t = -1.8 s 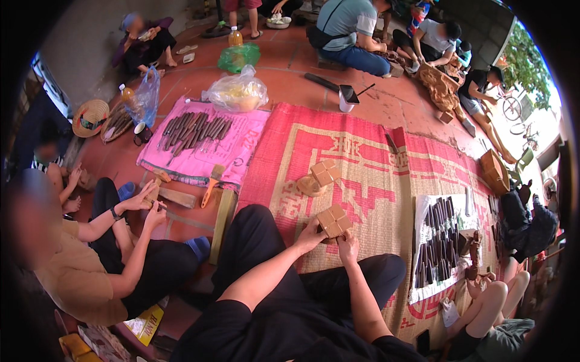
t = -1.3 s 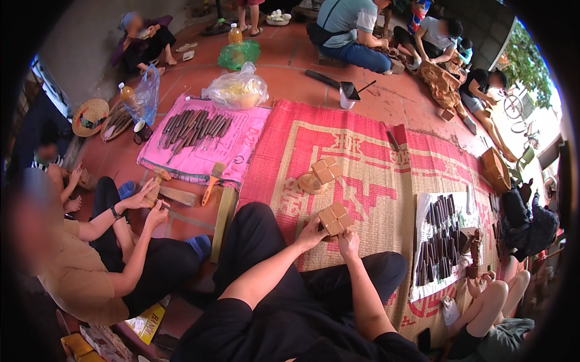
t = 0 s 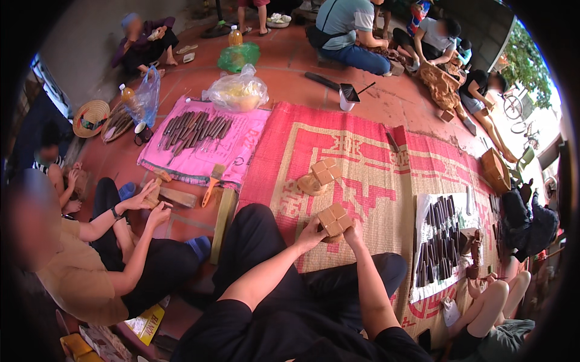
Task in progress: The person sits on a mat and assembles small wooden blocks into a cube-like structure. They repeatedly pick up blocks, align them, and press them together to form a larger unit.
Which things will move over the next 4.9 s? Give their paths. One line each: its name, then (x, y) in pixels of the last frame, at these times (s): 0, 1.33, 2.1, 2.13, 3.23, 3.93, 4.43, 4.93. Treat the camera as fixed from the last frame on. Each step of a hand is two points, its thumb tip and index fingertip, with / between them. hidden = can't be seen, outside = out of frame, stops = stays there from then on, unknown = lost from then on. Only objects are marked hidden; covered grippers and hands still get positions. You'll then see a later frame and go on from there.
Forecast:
right hand: (340, 222)/(339, 221) (338, 213)/(334, 211) (331, 214)/(330, 213) (334, 212)/(331, 211) (340, 225)/(339, 221) (342, 231)/(344, 228) (337, 239)/(342, 228) (333, 243)/(340, 233)

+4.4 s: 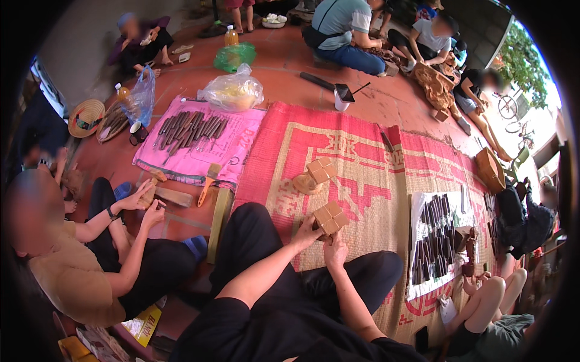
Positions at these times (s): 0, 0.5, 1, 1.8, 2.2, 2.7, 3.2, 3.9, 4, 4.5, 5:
small flat brown sanding strip: (330, 239) (328, 240) (329, 240) (328, 240) (331, 240) (335, 238) (337, 236) (344, 232) stops
right hand: (333, 238)/(337, 227) (328, 242)/(335, 232) (328, 243)/(337, 230) (330, 241)/(333, 233) (331, 241)/(334, 232) (333, 241)/(335, 237) (336, 238)/(336, 233) (347, 237)/(346, 226) (345, 234)/(344, 228) stops

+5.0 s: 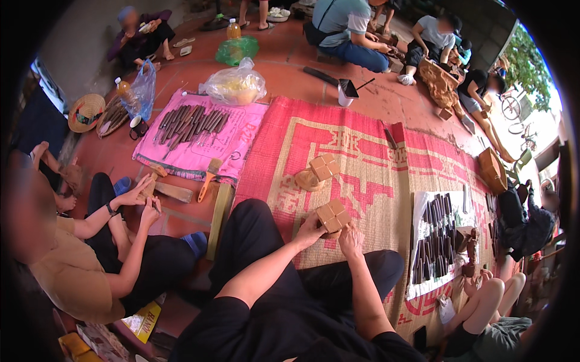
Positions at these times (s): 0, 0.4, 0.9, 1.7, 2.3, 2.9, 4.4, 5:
right hand: (348, 229)/(345, 226) (347, 225)/(346, 221) (342, 228)/(341, 225) (340, 217)/(341, 212) (338, 216)/(337, 213) (341, 215)/(341, 212) (334, 207)/(335, 203) (331, 213)/(333, 209)

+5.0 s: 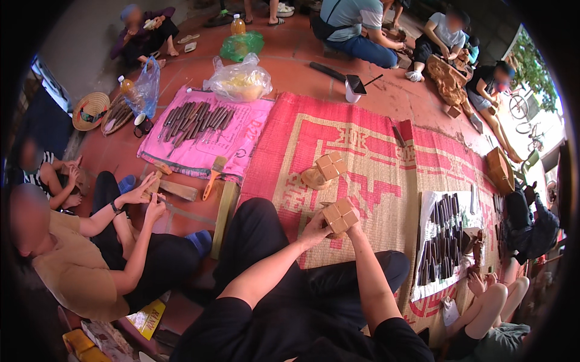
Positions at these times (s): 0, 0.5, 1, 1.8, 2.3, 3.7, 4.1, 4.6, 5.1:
small flat brown sanding strip: hidden hidden hidden hidden hidden (355, 215) (356, 226) stops
right hand: (338, 213)/(340, 208) (342, 212)/(343, 211) (342, 214)/(344, 214) (344, 214)/(345, 210) (345, 213)/(346, 212) (349, 218)/(348, 214) (355, 224)/(353, 222) (357, 227)/(354, 225) (357, 230)/(352, 225)

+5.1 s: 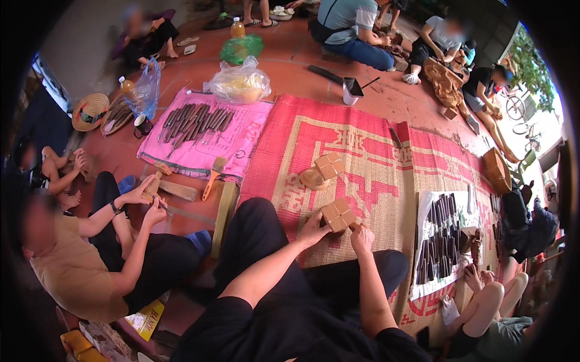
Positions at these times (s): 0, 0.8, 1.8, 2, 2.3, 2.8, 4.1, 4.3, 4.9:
small flat brown sanding strip: (353, 227) (346, 231) (347, 233) (348, 230) (342, 237) (346, 234) (351, 226) (353, 227) (356, 222)
right hand: (356, 228)/(351, 223) (347, 234)/(348, 225) (347, 235)/(350, 226) (348, 232)/(351, 225) (343, 235)/(344, 228) (348, 232)/(347, 227) (349, 225)/(347, 221) (351, 229)/(349, 225) (354, 225)/(352, 224)

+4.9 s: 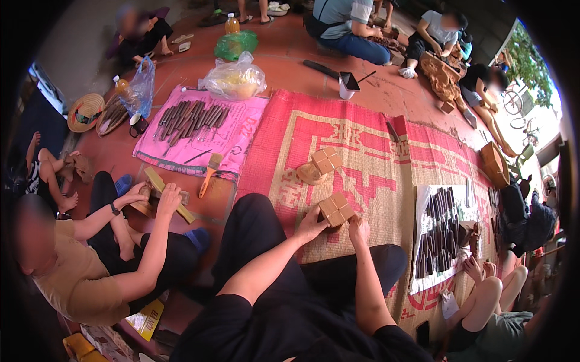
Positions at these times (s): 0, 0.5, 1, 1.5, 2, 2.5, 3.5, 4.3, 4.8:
wooden piece with cross-grooved square block: (336, 210) (331, 209) (330, 209) (321, 204) (322, 205) (320, 205) (323, 207) (323, 205) (330, 208)
small flat brown sanding strip: (353, 218) (353, 218) (350, 219) (334, 214) (334, 211) (335, 211) (335, 217) hidden hidden
right hand: (351, 221)/(350, 220) (354, 224)/(355, 215) (353, 226)/(354, 224) (333, 226)/(336, 218) (334, 221)/(335, 217) (335, 223)/(335, 217) (334, 232)/(338, 226) (335, 222)/(337, 217) (338, 219)/(336, 212)

